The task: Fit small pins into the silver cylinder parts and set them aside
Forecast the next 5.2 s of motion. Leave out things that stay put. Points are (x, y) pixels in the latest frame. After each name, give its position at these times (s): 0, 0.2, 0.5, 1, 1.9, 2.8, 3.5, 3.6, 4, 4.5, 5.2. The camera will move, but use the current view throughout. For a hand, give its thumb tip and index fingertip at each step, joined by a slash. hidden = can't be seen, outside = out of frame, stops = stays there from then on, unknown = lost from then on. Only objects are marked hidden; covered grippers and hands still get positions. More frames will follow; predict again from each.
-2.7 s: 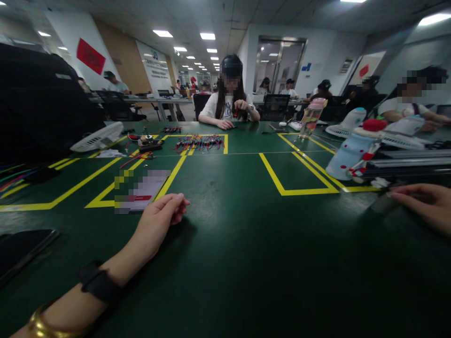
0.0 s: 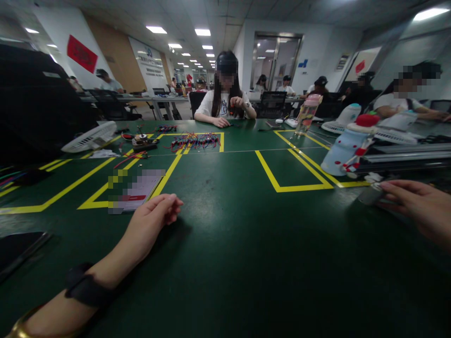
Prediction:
silver metal cylinder: (370, 193) (370, 193) (370, 193) (334, 189) (254, 221) (259, 222) (368, 195) stops
small dark metal pin: hidden hidden hidden hidden (253, 217) (246, 235) (246, 235) (246, 235) hidden hidden hidden
left hand: (176, 197)/(181, 204) (176, 196)/(182, 204) (176, 197)/(182, 204) (180, 197)/(184, 205) (249, 218)/(256, 216) (233, 222)/(238, 219) (160, 206)/(164, 209) (159, 207)/(163, 208) (154, 205)/(157, 206) stops
right hand: (381, 189)/(383, 184) (382, 188)/(384, 184) (379, 186)/(384, 184) (335, 191)/(344, 181) (253, 236)/(257, 205) (259, 233)/(259, 212) (348, 196)/(365, 176) (312, 214)/(310, 196) (278, 217)/(272, 213) (383, 186)/(388, 186) (373, 187)/(380, 186)

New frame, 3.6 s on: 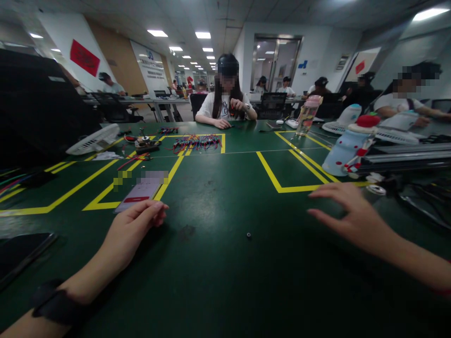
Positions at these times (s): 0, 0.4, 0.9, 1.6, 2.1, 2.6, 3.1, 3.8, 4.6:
silver metal cylinder: (372, 194) (372, 194) (372, 194) (372, 194) (372, 194) (365, 195) (367, 195) (294, 210) (256, 228)
left hand: (162, 208)/(166, 210) (157, 206)/(160, 207) (159, 207)/(161, 208) (159, 206)/(162, 208) (159, 207)/(163, 209) (160, 208)/(163, 210) (160, 208)/(163, 210) (160, 211)/(165, 212) (261, 223)/(263, 226)
right hand: (314, 214)/(311, 196) (280, 217)/(274, 214) (383, 186)/(388, 185) (373, 186)/(381, 186) (374, 187)/(380, 187) (361, 196)/(375, 190) (362, 196)/(376, 190) (299, 218)/(296, 200) (253, 245)/(252, 212)

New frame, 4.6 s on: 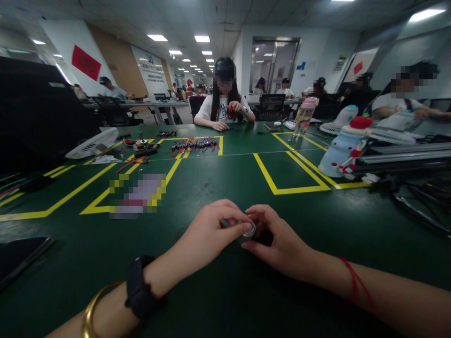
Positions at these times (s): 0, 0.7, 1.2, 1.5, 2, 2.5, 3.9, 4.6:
silver metal cylinder: (248, 231) (254, 226) (255, 224) (327, 189) (356, 194) stops
left hand: (253, 226)/(256, 228) (246, 241)/(248, 235) (156, 206)/(160, 209) (155, 207)/(160, 209) (162, 209)/(164, 213) stops
right hand: (247, 248)/(246, 215) (255, 239)/(251, 215) (255, 233)/(251, 213) (323, 191)/(331, 180) (293, 219)/(288, 203) (324, 185)/(324, 182) unknown

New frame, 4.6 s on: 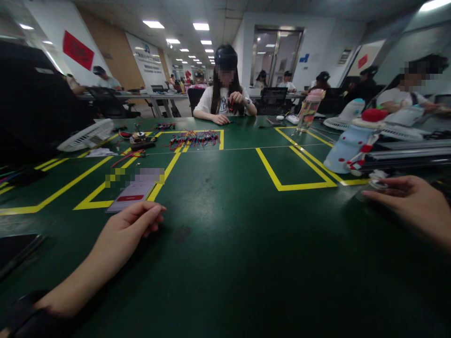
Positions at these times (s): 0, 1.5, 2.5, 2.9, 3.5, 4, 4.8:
silver metal cylinder: (371, 191) (257, 229) (265, 223) (271, 218) (369, 194) stops
small dark metal pin: hidden (258, 223) (251, 240) (251, 240) (251, 240) hidden hidden
left hand: (161, 208)/(163, 211) (259, 224)/(265, 225) (202, 207)/(210, 206) (152, 203)/(158, 206) (153, 205)/(158, 208) (155, 208)/(159, 210) (161, 211)/(163, 211)
right hand: (365, 193)/(381, 186) (256, 246)/(254, 216) (265, 236)/(262, 213) (273, 225)/(272, 203) (346, 198)/(361, 177) (280, 222)/(276, 220) (373, 185)/(380, 183)

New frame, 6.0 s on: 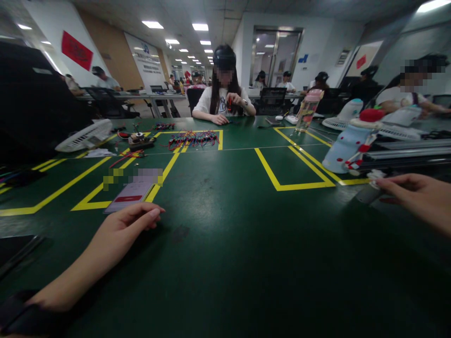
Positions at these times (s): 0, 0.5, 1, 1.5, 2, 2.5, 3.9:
silver metal cylinder: (369, 192) (371, 192) (372, 192) (313, 197) (251, 228) (260, 225) (366, 188)
small dark metal pin: hidden hidden hidden hidden (251, 223) hidden (245, 240)
left hand: (159, 212)/(162, 211) (160, 212)/(162, 211) (161, 212)/(161, 212) (180, 212)/(183, 212) (240, 222)/(248, 220) (245, 232)/(249, 229) (153, 200)/(159, 209)
right hand: (378, 182)/(384, 186) (367, 194)/(385, 187) (363, 193)/(384, 186) (312, 206)/(317, 190) (251, 247)/(253, 215) (257, 237)/(259, 212) (357, 186)/(374, 176)

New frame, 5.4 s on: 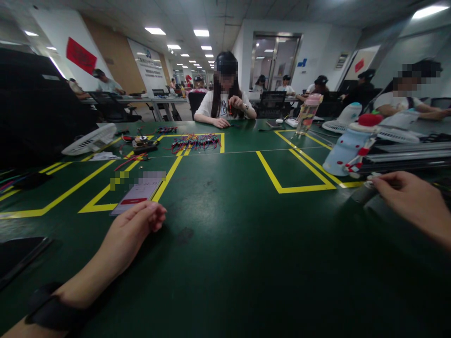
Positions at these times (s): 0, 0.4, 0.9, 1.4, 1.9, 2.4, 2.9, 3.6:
silver metal cylinder: (364, 192) (364, 192) (372, 192) (372, 193) (289, 209) (256, 231) (257, 231) (265, 225)
left hand: (159, 204)/(164, 210) (159, 206)/(163, 210) (160, 207)/(162, 211) (162, 209)/(166, 213) (166, 210)/(169, 214) (213, 226)/(219, 221) (252, 221)/(258, 224) (246, 223)/(248, 227)
right hand: (373, 182)/(377, 183) (370, 183)/(377, 186) (361, 192)/(378, 183) (365, 192)/(382, 184) (291, 220)/(290, 199) (256, 254)/(260, 220) (256, 251)/(259, 222) (263, 237)/(265, 215)

